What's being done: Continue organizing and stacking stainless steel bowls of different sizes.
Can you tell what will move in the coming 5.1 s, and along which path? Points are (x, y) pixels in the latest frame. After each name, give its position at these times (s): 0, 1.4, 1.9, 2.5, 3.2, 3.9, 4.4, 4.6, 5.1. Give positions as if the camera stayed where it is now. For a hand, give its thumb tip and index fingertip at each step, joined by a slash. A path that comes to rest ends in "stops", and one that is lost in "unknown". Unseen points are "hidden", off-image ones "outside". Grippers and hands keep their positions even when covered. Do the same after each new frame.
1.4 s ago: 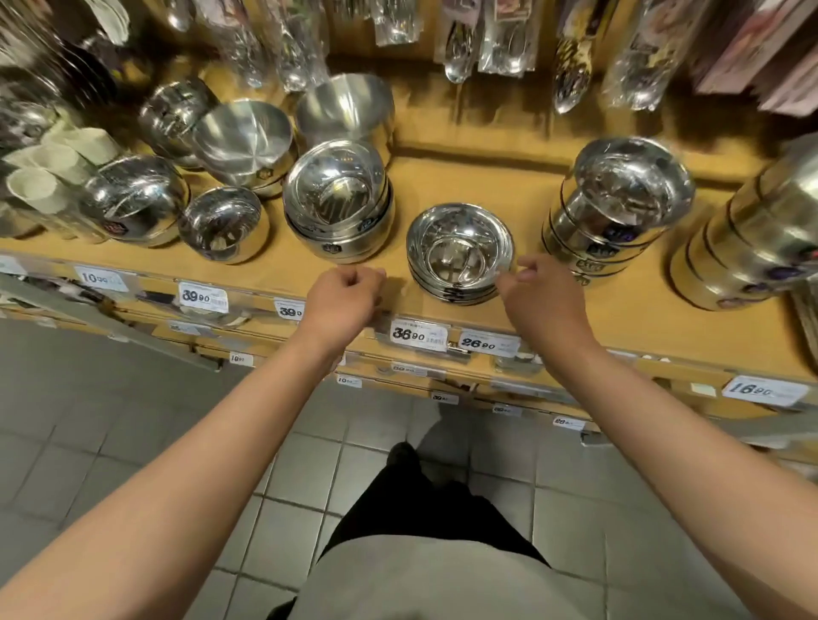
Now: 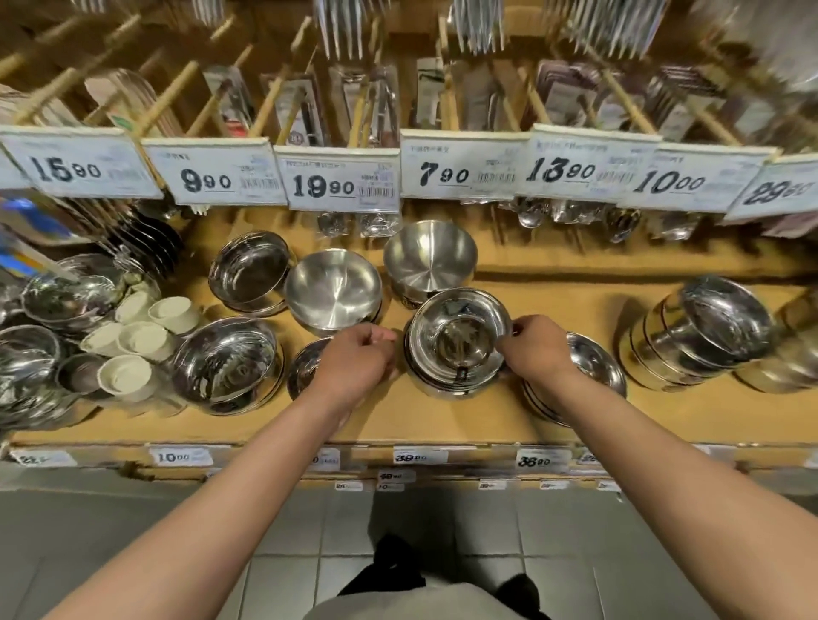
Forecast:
small flared shiny steel bowl: (458, 335) (622, 367) (611, 382) (604, 392) hidden hidden hidden hidden hidden
small flared shiny steel bowl: hidden (505, 309) (548, 347) (572, 347) (588, 354) (584, 362) (582, 363) (587, 364) (571, 348)
left hand: (388, 346)/(399, 342) (474, 301)/(458, 285) (513, 356)/(517, 338) (533, 356)/(541, 338) (549, 360)/(557, 343) (531, 365)/(523, 338) (534, 365)/(521, 344) (537, 369)/(541, 374) (521, 364)/(551, 362)
right hand: (500, 340)/(500, 350) (647, 362)/(642, 365) (634, 359)/(625, 380) (630, 379)/(618, 377) (634, 370)/(615, 375) (619, 375)/(607, 366) (621, 377)/(607, 355) (633, 366)/(612, 350) (614, 350)/(592, 338)

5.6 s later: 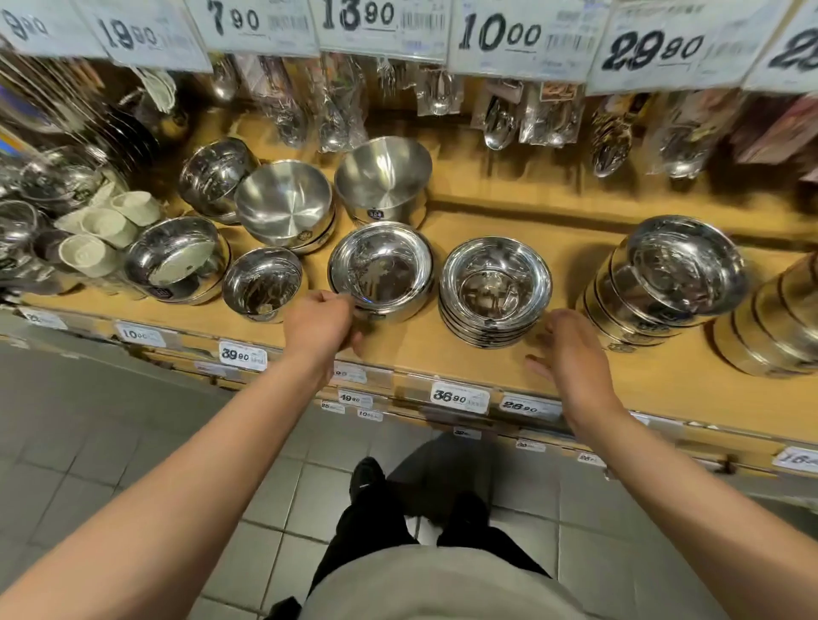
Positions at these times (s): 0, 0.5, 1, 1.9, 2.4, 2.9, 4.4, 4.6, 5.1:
small flared shiny steel bowl: (381, 266) (381, 264) (362, 237) (493, 255) (506, 267) (497, 275) (491, 272) stops
left hand: (348, 300)/(348, 302) (349, 283)/(338, 286) (319, 231)/(321, 235) (436, 250)/(435, 241) (451, 268)/(461, 255) (448, 280)/(450, 268) (327, 279)/(339, 275) (295, 277)/(309, 275) (242, 284)/(253, 281)
right hand: (554, 310)/(539, 312) (501, 269)/(499, 272) (417, 261)/(411, 260) (526, 283)/(524, 270) (548, 300)/(535, 305) (550, 291)/(540, 292) (510, 267)/(495, 257) (450, 274)/(437, 259) (382, 303)/(385, 314)

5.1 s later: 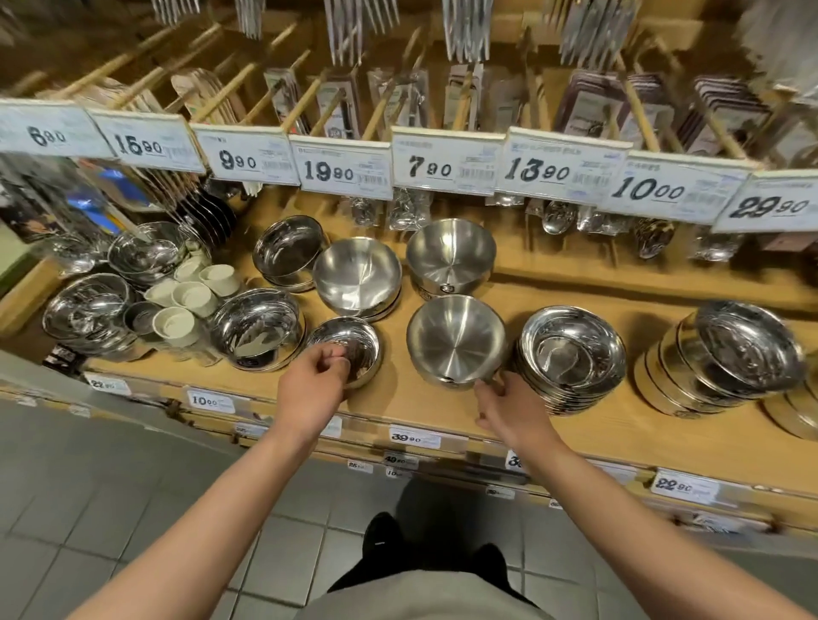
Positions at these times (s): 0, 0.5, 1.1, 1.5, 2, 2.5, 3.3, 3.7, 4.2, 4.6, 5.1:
wide brushed steel bowl: (456, 339) (456, 338) (479, 324) (537, 343) (504, 334) (442, 359) (435, 356) stops
small flared shiny steel bowl: hidden hidden (418, 348) (448, 348) (395, 318) (309, 324) (443, 319) (586, 329) (581, 338) (576, 346) (572, 343)
left hand: (342, 358)/(351, 354) (307, 378)/(311, 381) (367, 349)/(371, 345) (424, 369)/(421, 370) (373, 344)/(377, 331) (289, 360)/(291, 334) (418, 353)/(413, 319) (543, 326)/(536, 318) (537, 344)/(536, 341) (530, 353)/(524, 340) (406, 342)/(408, 338)
right hand: (471, 374)/(476, 386) (471, 363)/(467, 383) (498, 366)/(497, 363) (551, 388)/(551, 382) (521, 384)/(517, 375) (451, 391)/(451, 393) (531, 342)/(519, 348) (626, 349)/(630, 333) (624, 345)/(624, 322) (627, 347)/(610, 339) (552, 329)/(539, 312)

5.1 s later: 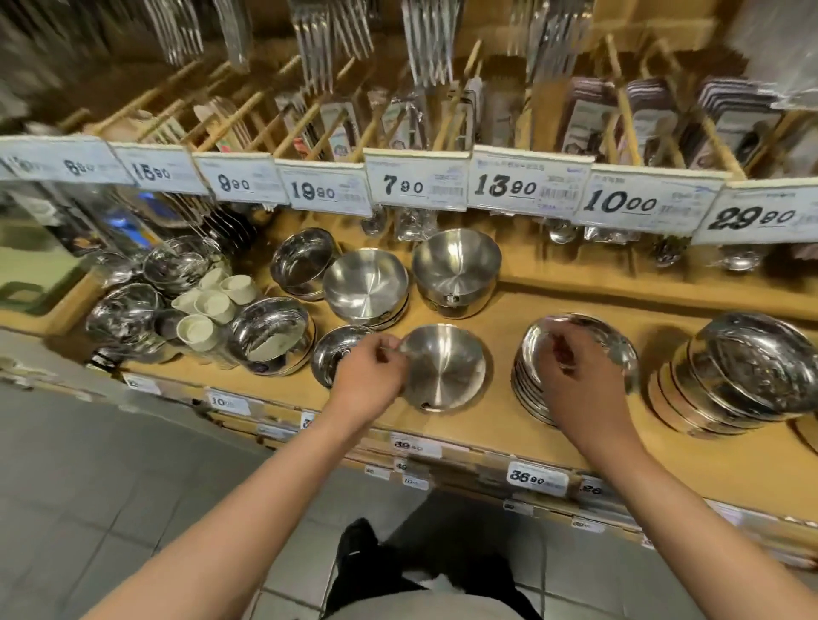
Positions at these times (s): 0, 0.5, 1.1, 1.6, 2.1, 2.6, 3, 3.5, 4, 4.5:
large polished steel bowl: (270, 335) (270, 335) (276, 334) (200, 340) (181, 385) (204, 385) (278, 348) (336, 349) stops
small flared shiny steel bowl: hidden hidden hidden (278, 335) (285, 346) (293, 314) (380, 287) (450, 320) (416, 309) (463, 328)
left hand: (402, 352)/(405, 348) (231, 350)/(227, 358) (255, 356)/(252, 342) (173, 372)/(172, 352) (154, 418)/(148, 398) (172, 411)/(170, 397) (246, 368)/(250, 347) (307, 359)/(309, 342) (316, 350)/(316, 339) (282, 343)/(289, 345)
right hand: (544, 343)/(534, 324) (364, 372)/(364, 375) (374, 365)/(381, 345) (314, 330)/(320, 321) (310, 329)/(319, 322) (333, 306)/(338, 310) (415, 302)/(414, 291) (477, 347)/(481, 337) (436, 339)/(446, 332) (486, 367)/(485, 358)

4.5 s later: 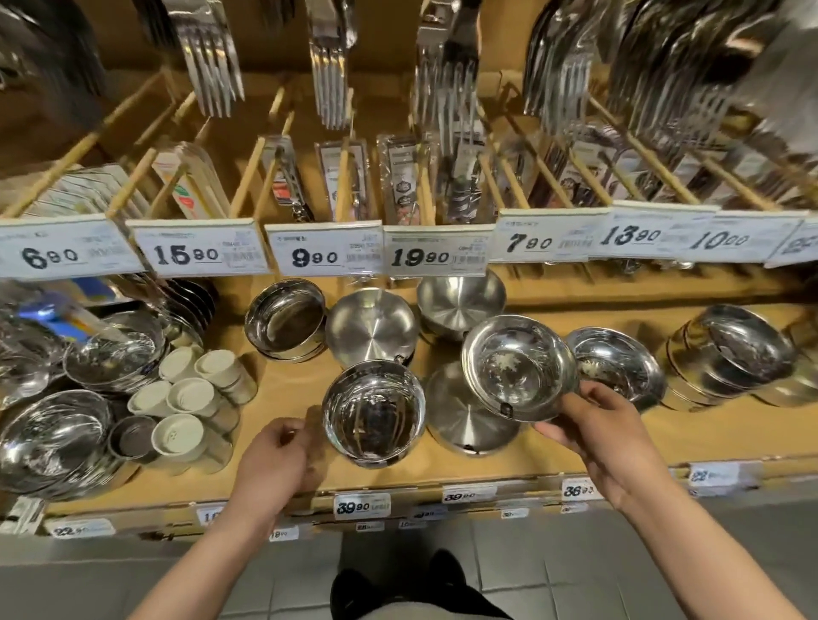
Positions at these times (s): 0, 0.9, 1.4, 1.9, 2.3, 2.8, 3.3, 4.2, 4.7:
wide brushed steel bowl: (468, 413) (468, 413) (468, 413) (468, 413) (468, 413) (468, 413) (473, 408) (471, 408) (357, 426)
large polished steel bowl: (373, 413) (373, 413) (373, 413) (373, 413) (373, 413) (373, 413) (374, 412) (326, 387) (227, 397)
small flared shiny steel bowl: (519, 367) (619, 351) (603, 361) stops
left hand: (305, 426)/(313, 426) (582, 365)/(575, 358) (565, 377)/(561, 370) (564, 378)/(558, 373) (508, 395)/(510, 391) (314, 429)/(314, 426) (340, 429)/(334, 420) (292, 414)/(287, 403) (189, 439)/(184, 435)
right hand: (549, 401)/(544, 391) (653, 363)/(652, 357) (639, 371)/(641, 358) (649, 373)/(643, 359) (636, 362)/(623, 347) (485, 423)/(477, 418) (492, 438)/(497, 422) (498, 439)/(502, 418) (398, 443)/(399, 416)

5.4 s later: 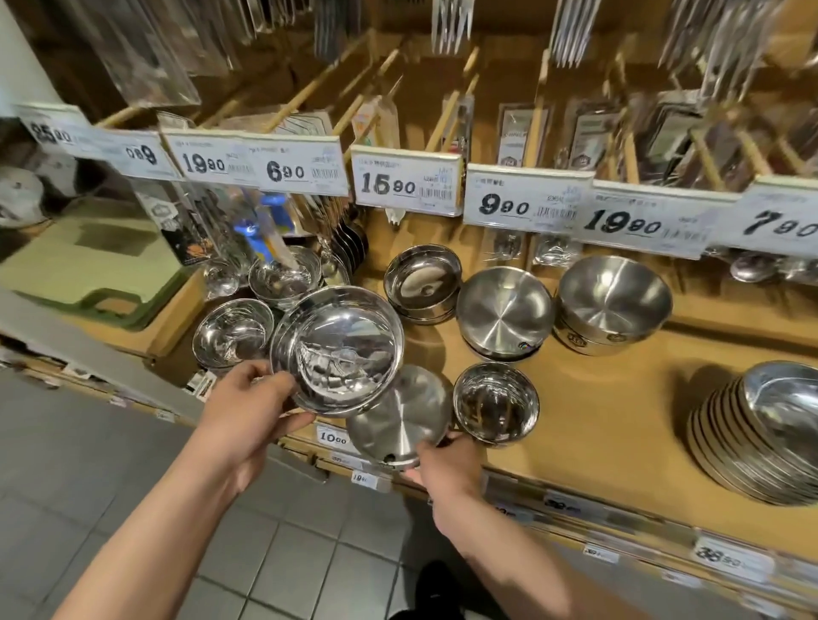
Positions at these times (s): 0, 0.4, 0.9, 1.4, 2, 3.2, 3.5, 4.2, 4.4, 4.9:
wide brushed steel bowl: (400, 415) (424, 400) stops
large polished steel bowl: (337, 349) (359, 356) (454, 383) (547, 422) (547, 417) (615, 415) stops
small straight-sided steel bowl: (495, 403) (495, 403) (611, 410) outside outside outside outside outside outside outside
left hand: (294, 381)/(290, 375) (315, 385)/(313, 377) (414, 397)/(411, 382) (512, 423)/(505, 405) (520, 426)/(520, 424) outside outside outside outside outside
right hand: (423, 441)/(426, 438) (460, 411)/(465, 421) (598, 437)/(623, 433) (756, 460)/(801, 449) outside outside outside outside outside outside

